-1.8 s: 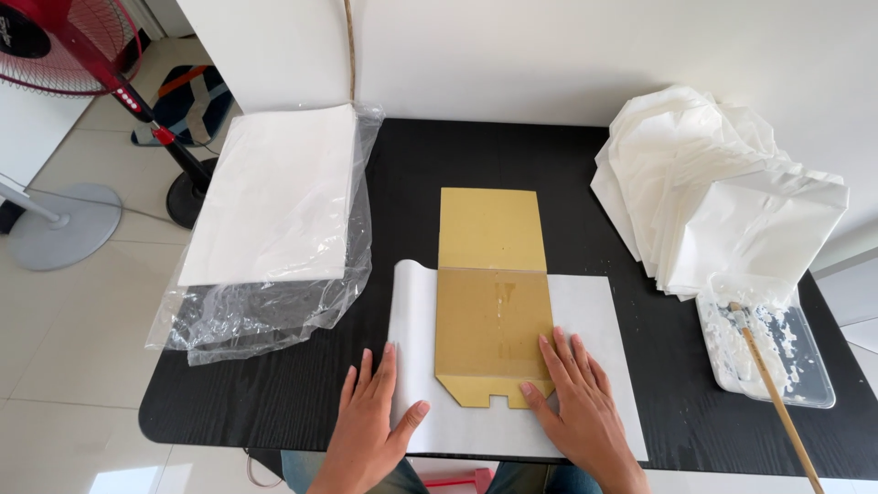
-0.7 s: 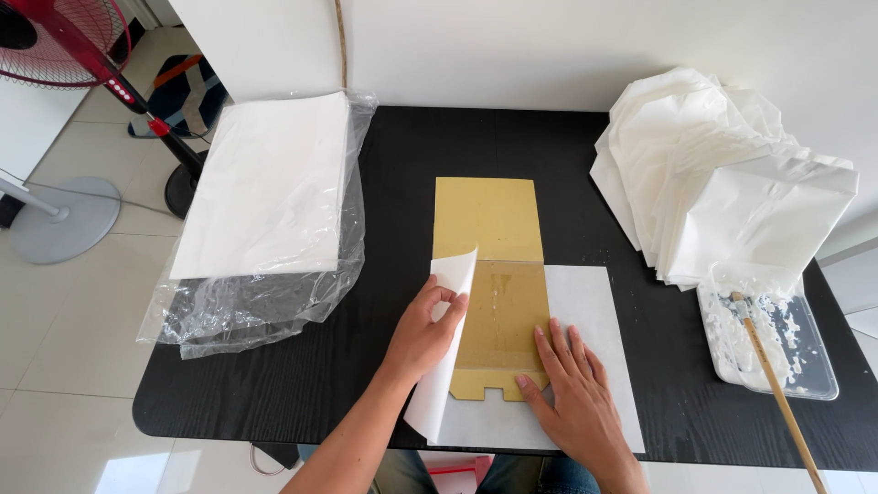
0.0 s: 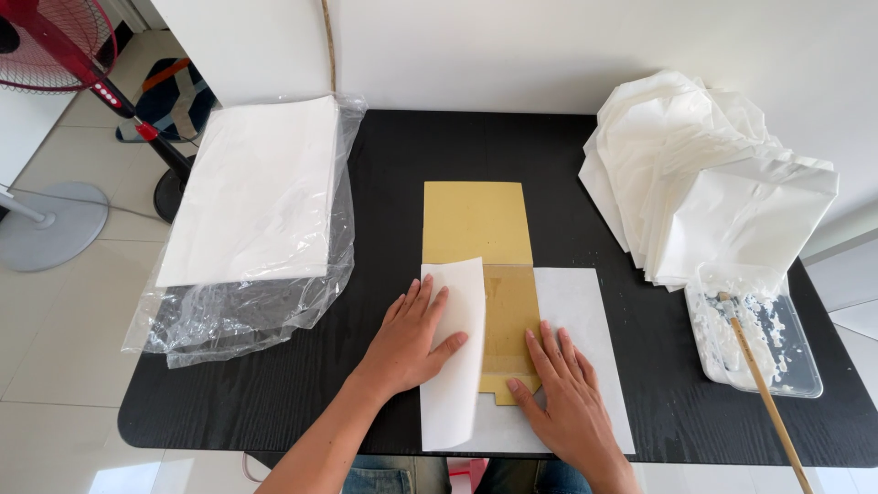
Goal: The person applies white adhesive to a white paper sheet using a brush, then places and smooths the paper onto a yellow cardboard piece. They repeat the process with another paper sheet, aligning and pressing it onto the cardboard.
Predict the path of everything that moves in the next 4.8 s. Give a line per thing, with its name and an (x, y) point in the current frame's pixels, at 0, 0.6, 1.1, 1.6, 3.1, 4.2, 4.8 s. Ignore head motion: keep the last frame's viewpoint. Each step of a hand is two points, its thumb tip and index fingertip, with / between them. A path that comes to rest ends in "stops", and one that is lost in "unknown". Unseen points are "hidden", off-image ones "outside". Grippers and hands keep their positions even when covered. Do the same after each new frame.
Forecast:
white paper sheet: (519, 357) (518, 356) (517, 355) (516, 356) (517, 357) (498, 354) (486, 352)
left hand: (464, 333)/(445, 288) (482, 363)/(466, 286) (486, 393)/(472, 292) (481, 405)/(461, 320) (509, 336)/(509, 286) (511, 335)/(509, 287) (501, 328)/(496, 269)
right hand: (512, 381)/(530, 329) (511, 380)/(528, 329) (494, 374)/(526, 331) (487, 378)/(527, 331) (513, 364)/(545, 322) (568, 338)/(550, 330) (515, 368)/(517, 327)

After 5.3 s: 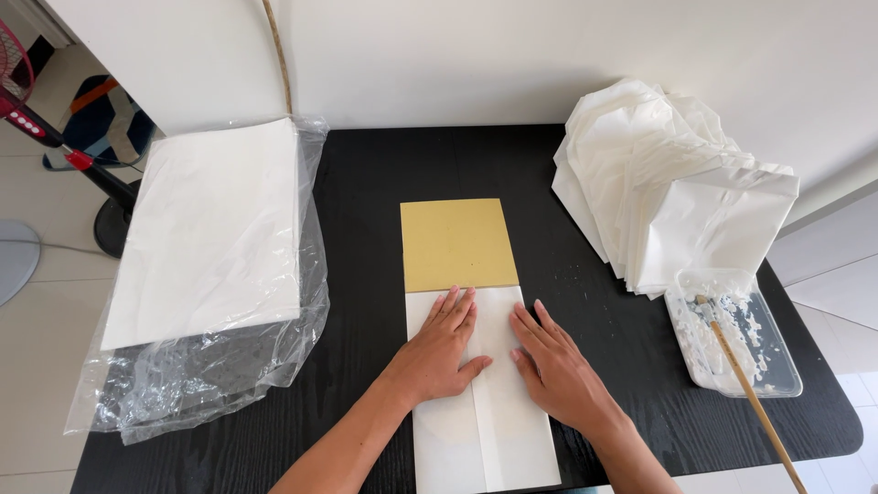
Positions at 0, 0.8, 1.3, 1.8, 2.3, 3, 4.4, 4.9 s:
left hand: (490, 359)/(477, 304) (486, 354)/(474, 302) (542, 338)/(486, 335) (522, 346)/(496, 306) (497, 316)/(489, 301) (499, 299)/(478, 273) (449, 338)/(446, 294) (452, 336)/(450, 291)
right hand: (514, 355)/(511, 313) (537, 479)/(541, 424) outside/(546, 474) (548, 450)/(564, 387) (553, 465)/(566, 395) (540, 431)/(556, 376) (476, 358)/(478, 311) (469, 477)/(482, 410)

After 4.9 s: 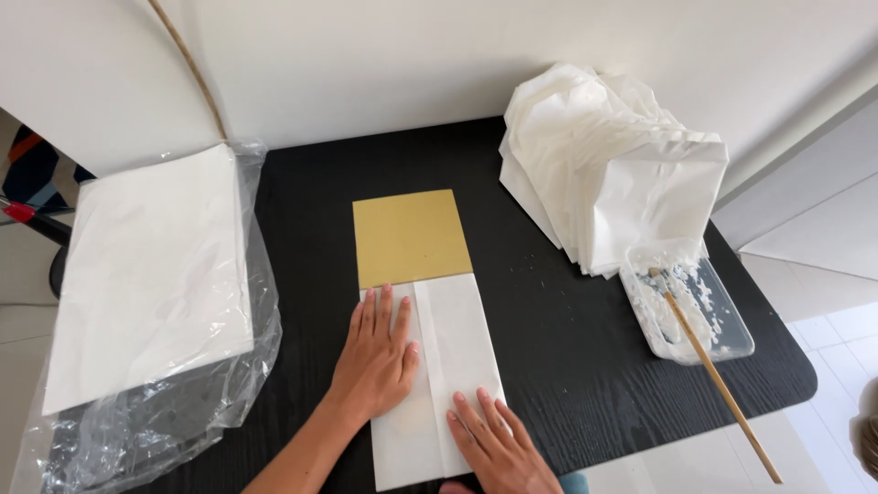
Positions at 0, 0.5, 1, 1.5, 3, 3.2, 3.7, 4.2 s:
white paper sheet: (434, 379) (434, 379) (469, 365) (472, 352) (462, 348) (462, 353) stops
long wooden glue brush: (712, 372) (712, 372) (720, 368) (783, 360) (797, 353) (784, 363) (636, 334) (642, 339)
left hand: (413, 342)/(406, 296) (429, 335)/(409, 297) (517, 287)/(510, 261) (511, 268)/(516, 265) (510, 263)/(510, 269) stops
right hand: (445, 482)/(449, 413) (573, 432)/(584, 430) (728, 414)/(748, 391) (836, 386)/(816, 382) (853, 379)/(830, 376) (875, 407)/(845, 401) (676, 360)/(663, 350) (683, 360)/(667, 349)

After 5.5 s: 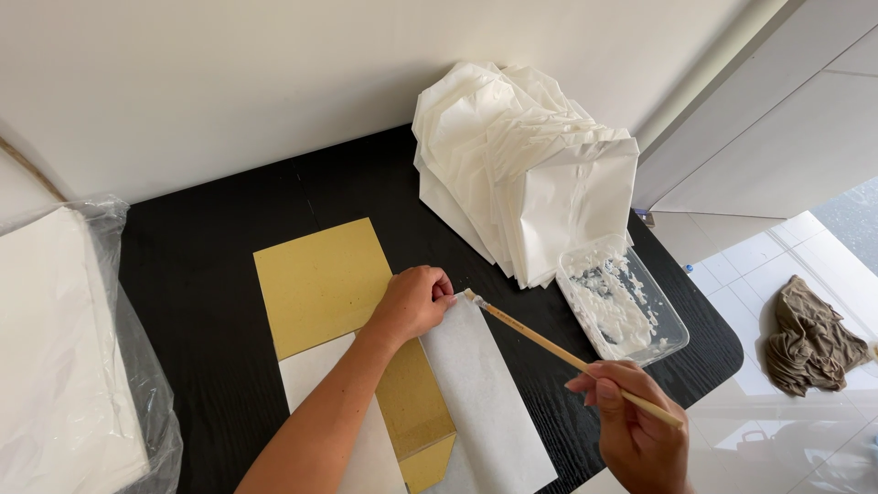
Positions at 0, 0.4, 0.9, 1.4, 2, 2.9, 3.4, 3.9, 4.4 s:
long wooden glue brush: (572, 360) (588, 377) (609, 396) (625, 411) (658, 419) (736, 356) (722, 360) (763, 369) (610, 421)
right hand: (606, 381)/(591, 370) (628, 398)/(608, 386) (645, 414)/(625, 403) (664, 432)/(640, 418) (732, 439)/(701, 427) (788, 378)/(765, 375) (770, 374)/(749, 372) (838, 402)/(808, 397) (662, 452)/(640, 438)

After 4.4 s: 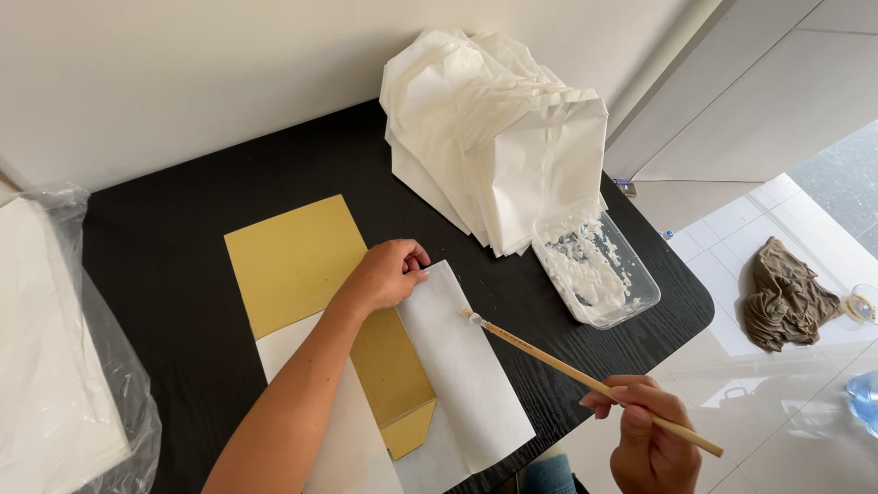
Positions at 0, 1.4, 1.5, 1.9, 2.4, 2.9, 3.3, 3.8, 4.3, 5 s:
long wooden glue brush: (584, 379) (581, 391) (585, 405) (595, 420) (650, 458) (621, 446) (612, 466) outside (769, 469) (698, 323)
right hand: (634, 404)/(614, 393) (620, 419)/(600, 403) (625, 433)/(605, 415) (641, 456)/(622, 439) (707, 485)/(683, 470) (679, 454)/(670, 476) (662, 492)/outside outside outside (719, 336)/(731, 334)

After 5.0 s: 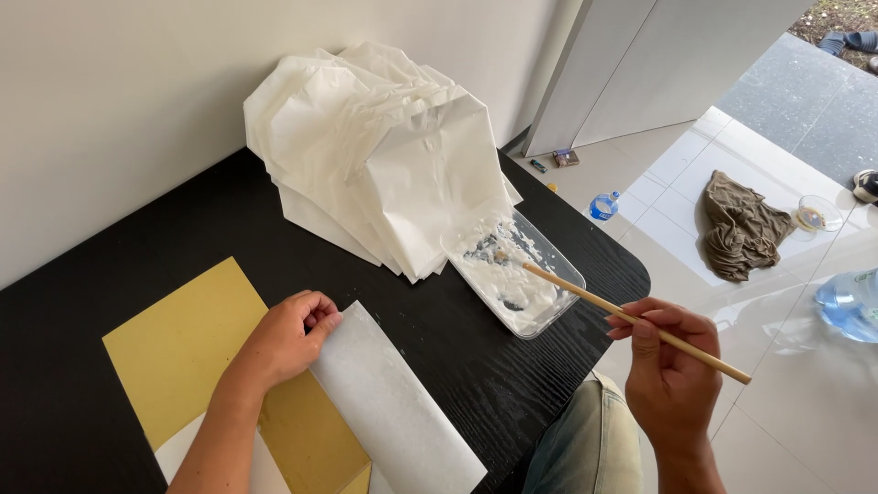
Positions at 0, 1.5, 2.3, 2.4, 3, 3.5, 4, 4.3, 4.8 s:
long wooden glue brush: (617, 312) outside outside outside outside outside outside outside outside
right hand: (640, 321)/(651, 317) outside outside outside outside outside outside outside outside

